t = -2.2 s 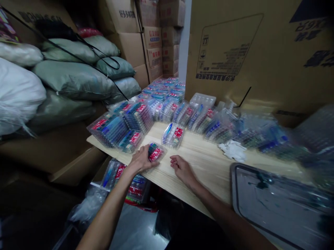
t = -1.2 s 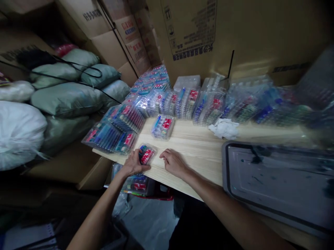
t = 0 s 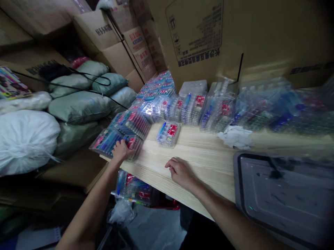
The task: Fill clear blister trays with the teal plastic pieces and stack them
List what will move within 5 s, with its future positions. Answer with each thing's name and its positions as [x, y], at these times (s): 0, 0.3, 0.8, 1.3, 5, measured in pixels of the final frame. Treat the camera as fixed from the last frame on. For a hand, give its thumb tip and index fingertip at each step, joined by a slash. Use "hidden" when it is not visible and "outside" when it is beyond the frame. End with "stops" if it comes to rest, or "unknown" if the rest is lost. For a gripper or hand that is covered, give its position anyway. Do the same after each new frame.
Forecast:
left hand: [135, 149]/[124, 142] [132, 148]/[126, 144] [131, 155]/[128, 147] [149, 153]/[145, 139] [167, 168]/[168, 168]
right hand: [173, 169]/[165, 169] [173, 170]/[166, 170] [173, 170]/[166, 171] [170, 170]/[165, 165] outside

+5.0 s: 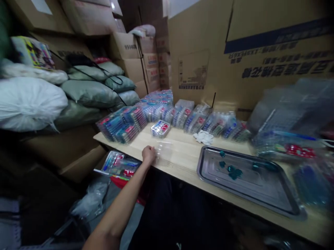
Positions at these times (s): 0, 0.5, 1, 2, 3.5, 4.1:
empty clear blister tray: [163, 151] [156, 149] [164, 148] [168, 153] [173, 146] [173, 146]
left hand: [154, 147]/[154, 148] [152, 150]/[152, 149] [166, 150]/[165, 151] [165, 148]/[168, 151] [129, 137]/[121, 127] [128, 135]/[122, 126]

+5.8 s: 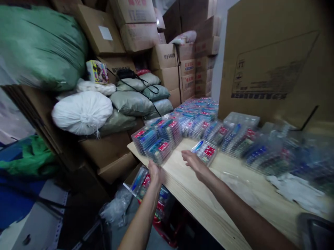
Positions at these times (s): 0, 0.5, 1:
right hand: [184, 155]/[181, 155] [174, 143]/[171, 147] [172, 145]/[172, 146]

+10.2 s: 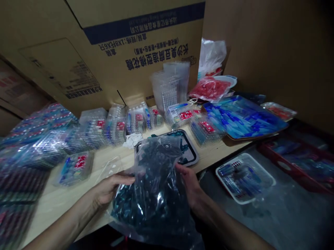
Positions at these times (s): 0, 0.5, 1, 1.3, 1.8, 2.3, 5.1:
clear plastic bag of teal pieces: [154, 193] [155, 187] [155, 187] [159, 188] [157, 179] [151, 180] hidden
left hand: [135, 181]/[143, 173] [143, 181]/[150, 168] [143, 171]/[149, 173] [145, 173]/[149, 170] [145, 167]/[147, 158] [135, 166]/[137, 155] [144, 159]/[143, 152]
right hand: [173, 161]/[168, 167] [171, 168]/[166, 168] [175, 169]/[168, 173] [169, 169]/[163, 172] [171, 150]/[161, 153] [167, 153]/[159, 158] [217, 174]/[218, 182]

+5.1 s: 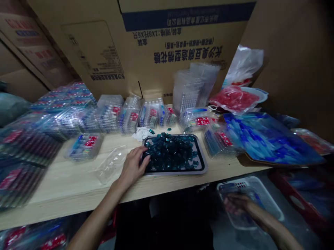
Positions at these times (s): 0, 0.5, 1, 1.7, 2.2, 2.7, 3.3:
left hand: [150, 156]/[150, 148] [160, 151]/[160, 142] [161, 155]/[163, 145] [154, 135]/[155, 136] [158, 138]/[161, 140] [148, 165]/[147, 155] [116, 170]/[118, 165]
right hand: [226, 194]/[225, 203] [160, 140]/[157, 137] [181, 148]/[173, 148] [169, 135]/[167, 131] [177, 145]/[174, 141] [183, 143]/[179, 142] [164, 189]/[152, 184]

